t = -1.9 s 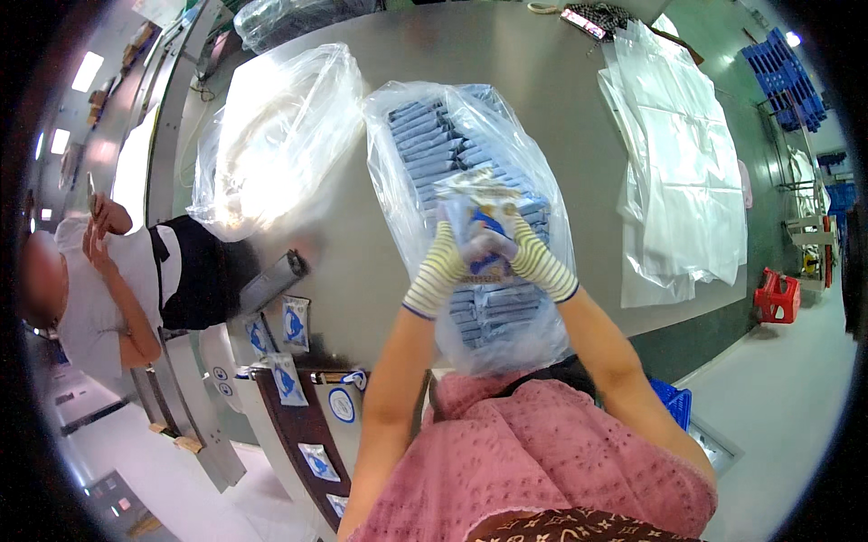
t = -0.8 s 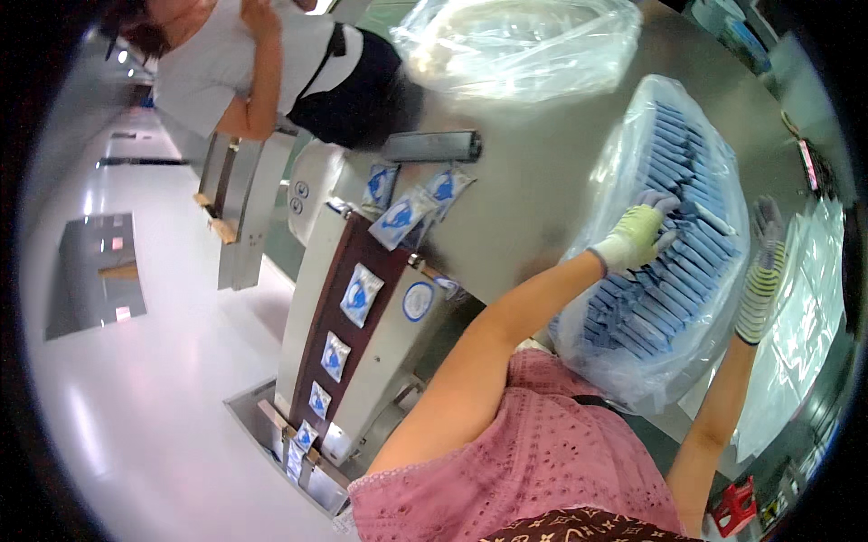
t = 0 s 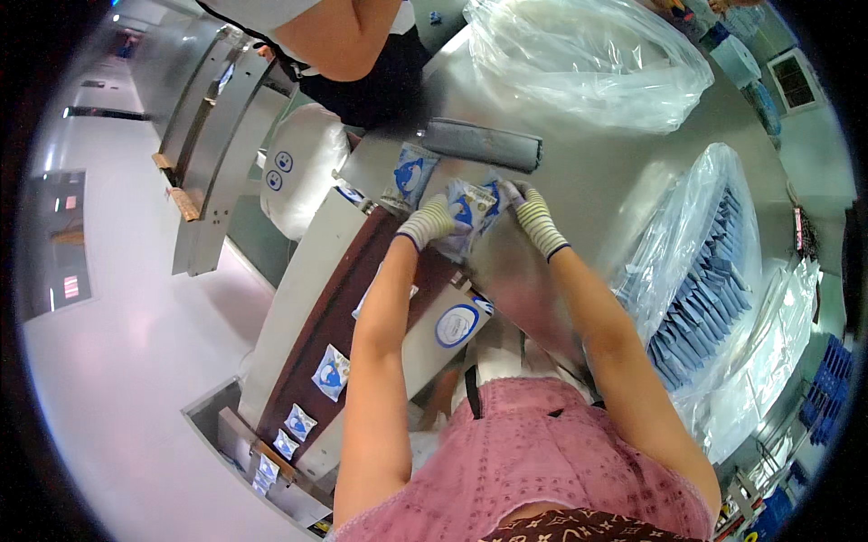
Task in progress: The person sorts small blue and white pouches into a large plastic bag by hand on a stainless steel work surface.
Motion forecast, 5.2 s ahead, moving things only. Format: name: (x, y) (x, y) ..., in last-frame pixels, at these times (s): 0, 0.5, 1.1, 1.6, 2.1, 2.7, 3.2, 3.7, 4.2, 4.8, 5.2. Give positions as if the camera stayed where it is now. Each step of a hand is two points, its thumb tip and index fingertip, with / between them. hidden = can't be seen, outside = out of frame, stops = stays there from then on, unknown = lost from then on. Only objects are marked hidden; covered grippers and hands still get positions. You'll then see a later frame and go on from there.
large clear plastic bag of pouches: (689, 278) (689, 278) (689, 278) (689, 278) (661, 281) (697, 287) stops
stack of blue and white pouches: (472, 213) (547, 255) (552, 305) (645, 298) (744, 227) (743, 242) hidden hidden hidden hidden hidden
blue and white pouch: hidden (429, 243) (508, 225) hidden hidden hidden hidden hidden hidden hidden hidden
stack of blue and white pouches: hidden hidden hidden (508, 216) (508, 216) (508, 216) (508, 216) (463, 206) (503, 216) (555, 265) (572, 271)
left hand: (466, 234)/(445, 201) (533, 230)/(547, 230) (515, 230)/(501, 223) (635, 317)/(647, 243) (730, 235)/(740, 194) (724, 267)/(729, 258) (493, 225)/(498, 203) (406, 293)/(381, 269) (511, 224)/(493, 190) (561, 275)/(551, 212) (571, 281)/(563, 232)
right hand: (504, 186)/(511, 183) (565, 245)/(553, 234) (553, 307)/(555, 305) (607, 328)/(624, 280) (758, 262)/(763, 261) (737, 269)/(748, 248) (720, 227)/(736, 207) (521, 186)/(535, 187) (510, 204)/(510, 209) (774, 327)/(769, 323) (584, 296)/(608, 265)

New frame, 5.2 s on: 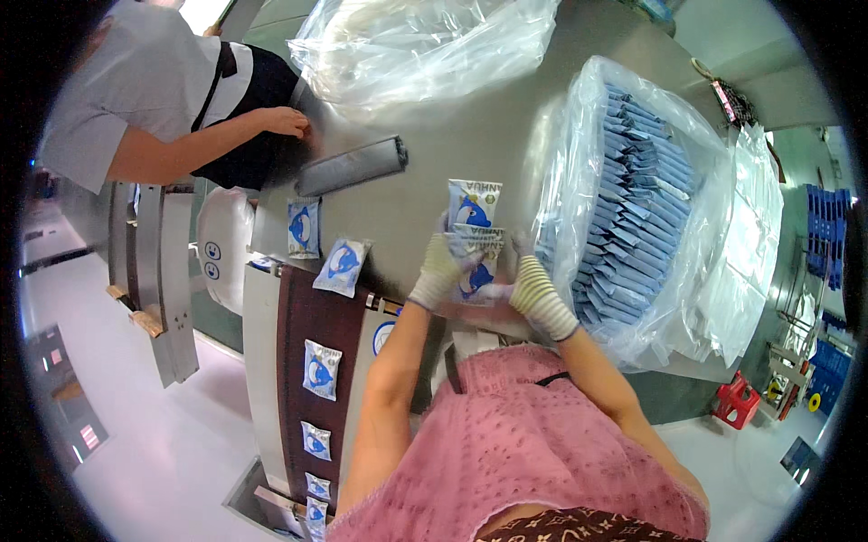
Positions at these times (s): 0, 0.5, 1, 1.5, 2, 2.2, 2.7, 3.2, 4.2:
stack of blue and white pouches: (475, 251) (482, 244) (510, 267) (624, 217) (653, 98) (660, 124) (657, 112) hidden hidden
blue and white pouch: (321, 369) (321, 369) (367, 243) hidden hidden hidden hidden hidden hidden
stack of blue and white pouches: hidden hidden hidden (353, 237) (353, 237) (353, 237) (353, 237) (370, 215) (397, 223)
left hand: (487, 257)/(464, 213) (479, 269)/(470, 224) (379, 244)/(367, 239) (626, 243)/(606, 173) (631, 116)/(625, 84) (660, 137)/(657, 112) (641, 103)/(628, 90) (385, 206)/(380, 191) (385, 227)/(389, 215)
right hand: (491, 272)/(508, 230) (480, 266)/(459, 249) (516, 286)/(504, 270) (624, 257)/(615, 206) (661, 95)/(658, 105) (742, 142)/(729, 122) (722, 157)/(712, 142) (638, 291)/(625, 261) (387, 216)/(399, 200)

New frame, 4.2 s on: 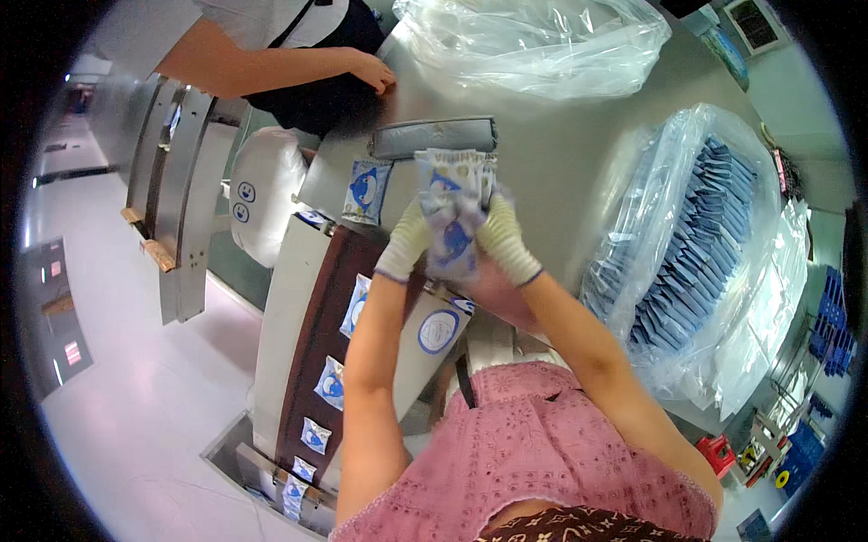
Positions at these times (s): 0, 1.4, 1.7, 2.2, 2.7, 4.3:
large clear plastic bag of pouches: (685, 237) (672, 254) (676, 265) (649, 239) (670, 251) (670, 251)
stack of blue and white pouches: (454, 210) (622, 275) (583, 285) (586, 287) hidden hidden
stack of blue and white pouches: hidden (422, 207) (422, 207) (422, 207) (422, 207) (537, 231)
left hand: (452, 213)/(456, 201) (667, 311)/(666, 278) (601, 345)/(626, 318) (558, 292)/(548, 275) (500, 279)/(496, 255) (507, 193)/(515, 182)
right hand: (457, 202)/(469, 188) (588, 377)/(587, 369) (584, 396)/(586, 375) (571, 343)/(584, 297) (622, 331)/(633, 293) (546, 254)/(547, 216)

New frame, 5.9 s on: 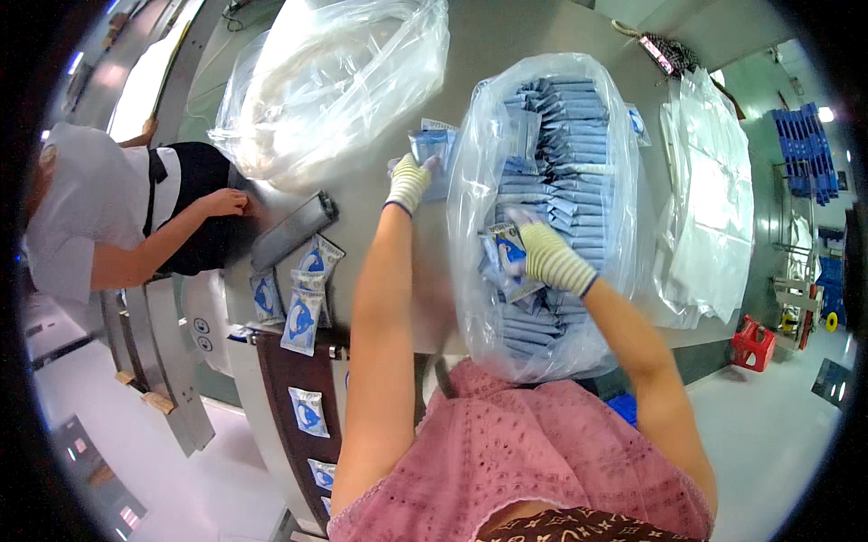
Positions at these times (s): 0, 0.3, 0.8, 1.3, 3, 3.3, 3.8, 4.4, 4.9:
stack of blue and white pouches: (431, 160) (436, 142) (457, 150) (528, 175) hidden hidden hidden hidden hidden
blue and white pouch: (513, 257) (495, 256) (522, 135) hidden hidden hidden hidden hidden hidden
blue and white pouch: (494, 271) (494, 271) (494, 271) (523, 262) hidden hidden hidden hidden hidden
stack of blue and white pouches: (309, 287) (309, 287) (309, 287) (309, 287) (378, 276) (371, 274) (363, 241) (536, 223) (529, 201)
left hand: (435, 164)/(416, 162) (448, 159)/(430, 144) (456, 157)/(460, 136) (525, 203)/(519, 170) (348, 255)/(376, 254) (375, 286)/(375, 261) (383, 254)/(371, 233) (523, 253)/(533, 212) (469, 192)/(445, 170)
right hand: (516, 272)/(511, 221) (497, 287)/(512, 265) (507, 148)/(518, 146) (509, 288)/(509, 265) (375, 261)/(371, 254) (376, 277)/(369, 277) (378, 203)/(382, 203) (545, 234)/(545, 202) (535, 215)/(538, 167)

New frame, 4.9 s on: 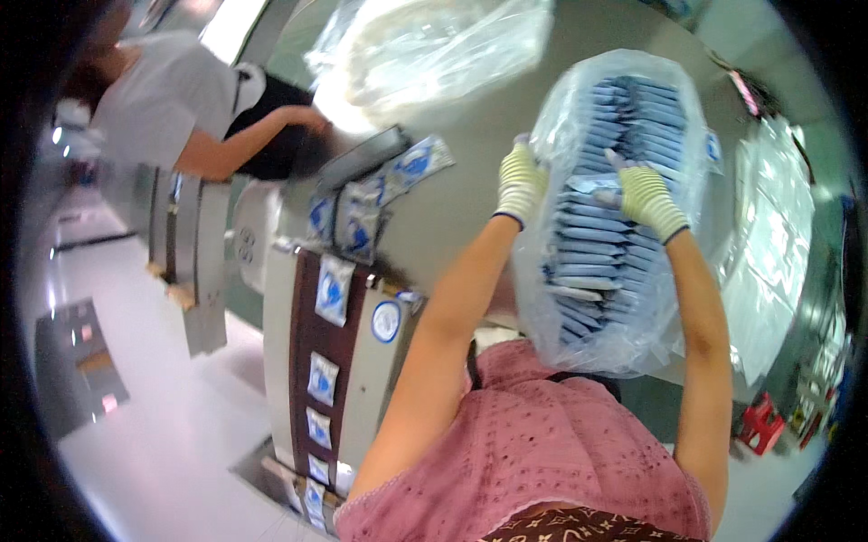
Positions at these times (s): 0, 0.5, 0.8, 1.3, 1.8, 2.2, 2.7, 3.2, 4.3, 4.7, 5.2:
stack of blue and white pouches: (366, 210) (366, 229) (388, 224) (434, 174) (445, 181) (534, 136) (595, 140) (585, 154) hidden hidden hidden
stack of blue and white pouches: hidden hidden hidden hidden (359, 229) (359, 229) (359, 229) (359, 229) (455, 228) (421, 186) (470, 208)
left hand: (539, 164)/(520, 139) (356, 236)/(336, 207) (395, 245)/(383, 213) (419, 195)/(414, 182) (415, 186)/(416, 177) (549, 159)/(549, 124) (600, 178)/(601, 144) (450, 202)/(438, 170) (466, 227)/(460, 213) (438, 188)/(432, 189) (337, 274)/(324, 263)
right hand: (596, 202)/(608, 158) (407, 225)/(412, 204) (382, 238)/(385, 220) (440, 198)/(440, 168) (457, 195)/(453, 181) (575, 188)/(583, 150) (598, 165)/(605, 131) (580, 173)/(587, 125) (467, 195)/(476, 203) (422, 180)/(440, 172) (496, 221)/(491, 186)

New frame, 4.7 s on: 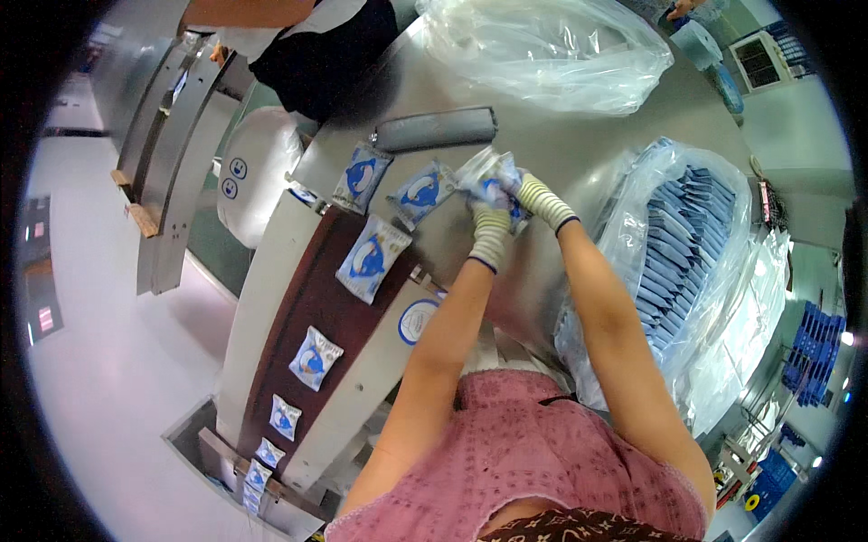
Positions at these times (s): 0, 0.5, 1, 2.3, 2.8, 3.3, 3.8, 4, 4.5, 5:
stack of blue and white pouches: (494, 183) (538, 224) (581, 268) hidden hidden hidden hidden hidden hidden hidden
stack of blue and white pouches: hidden (432, 199) (432, 199) (432, 199) (458, 214) (532, 206) (524, 252) (571, 243) (717, 197) (674, 149)
left hand: (498, 189)/(486, 186) (380, 246)/(367, 228) (534, 245)/(535, 227) (397, 209)/(386, 193) (444, 209)/(438, 199) (502, 202)/(500, 195) (500, 205)/(514, 201) (582, 263)/(594, 234) (732, 193)/(732, 180) (689, 166)/(687, 130)
right hand: (498, 177)/(510, 175) (548, 243)/(556, 209) (575, 298)/(571, 249) (585, 227)/(578, 193) (438, 225)/(447, 211) (527, 205)/(526, 198) (531, 269)/(521, 240) (574, 287)/(583, 249) (672, 199)/(679, 184) (667, 199)/(666, 197)

